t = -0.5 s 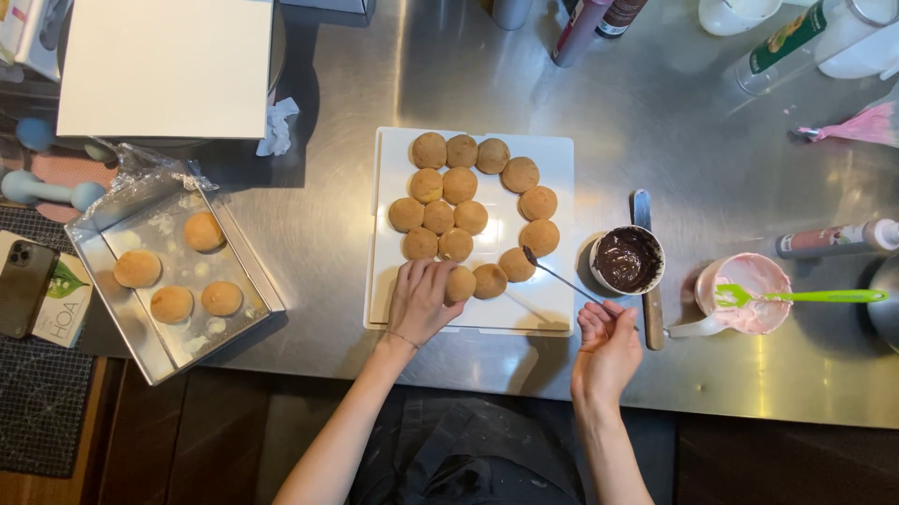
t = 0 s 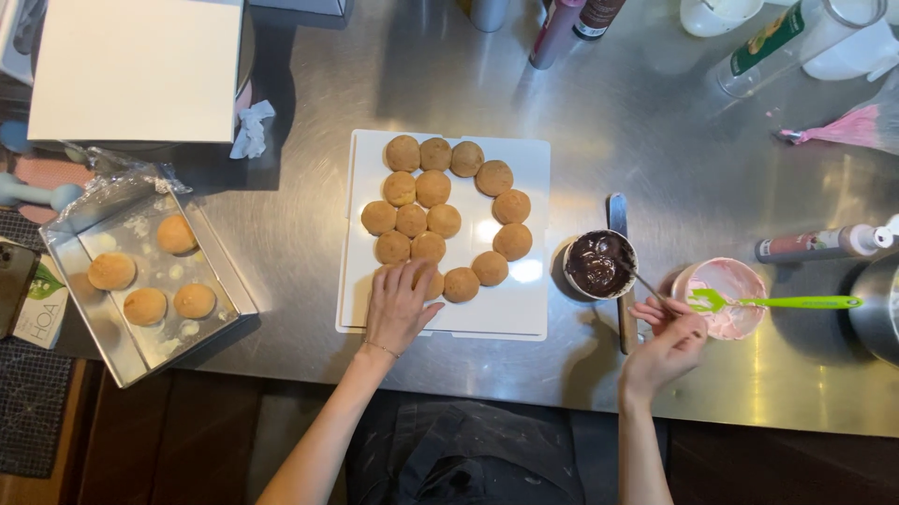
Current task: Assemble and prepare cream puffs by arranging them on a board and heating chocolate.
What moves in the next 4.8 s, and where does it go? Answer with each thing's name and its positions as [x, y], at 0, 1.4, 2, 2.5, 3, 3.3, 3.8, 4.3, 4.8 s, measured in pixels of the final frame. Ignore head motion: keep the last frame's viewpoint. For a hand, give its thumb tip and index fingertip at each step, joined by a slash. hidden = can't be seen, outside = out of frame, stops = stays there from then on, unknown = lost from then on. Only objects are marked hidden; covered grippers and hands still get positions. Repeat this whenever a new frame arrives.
long chocolate-coated metal spoon: [646, 285] [479, 308] [480, 308] [520, 306] [621, 307] [624, 296] [624, 292] [585, 297] [495, 292]
round golden cream puff: [459, 285] [362, 268] [382, 272] [417, 284] [456, 289] stops
round golden cream puff: [489, 268] [489, 268] [489, 268] [489, 268] [489, 268] [489, 268] [485, 267] [366, 242] [382, 259]
left hand: [437, 304]/[430, 267] [361, 275]/[355, 246] [392, 289]/[374, 258] [425, 300]/[392, 254] [457, 308]/[455, 269] [468, 309]/[454, 260] [488, 286]/[481, 246] [377, 254]/[360, 228] [389, 269]/[375, 242]
right hand: [704, 322]/[675, 306] [487, 350]/[488, 339] [492, 341]/[492, 332] [570, 334]/[552, 323] [681, 346]/[653, 331] [649, 317]/[637, 307] [674, 323]/[650, 310] [642, 328]/[621, 318] [512, 323]/[510, 317]

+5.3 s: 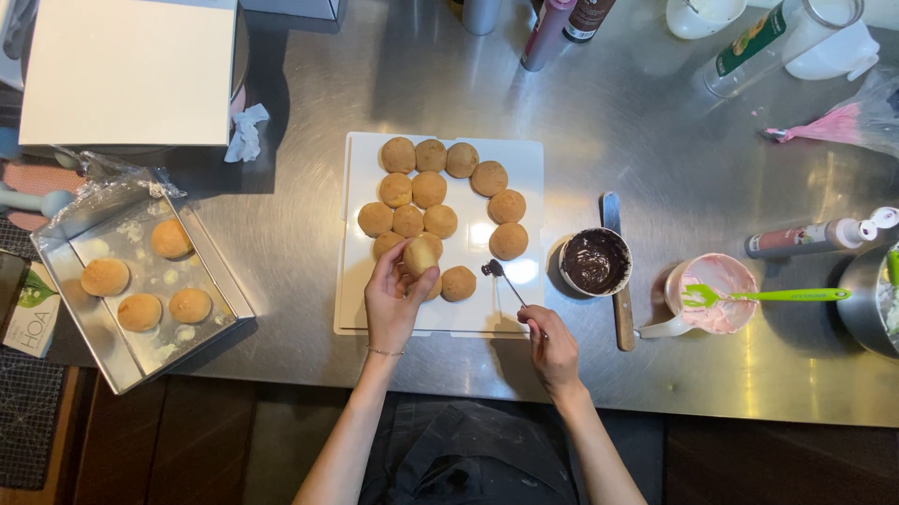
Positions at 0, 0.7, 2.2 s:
long chocolate-coated metal spoon: [511, 288] [572, 296] [631, 295]
round golden cream puff: [419, 255] [498, 269] [497, 270]
round golden cream puff: [508, 241] [508, 241] [409, 214]
left hand: [434, 274]/[412, 242] [503, 286]/[492, 252] [397, 213]/[406, 208]
right hand: [527, 318]/[525, 312] [609, 332]/[595, 328] [669, 326]/[650, 314]

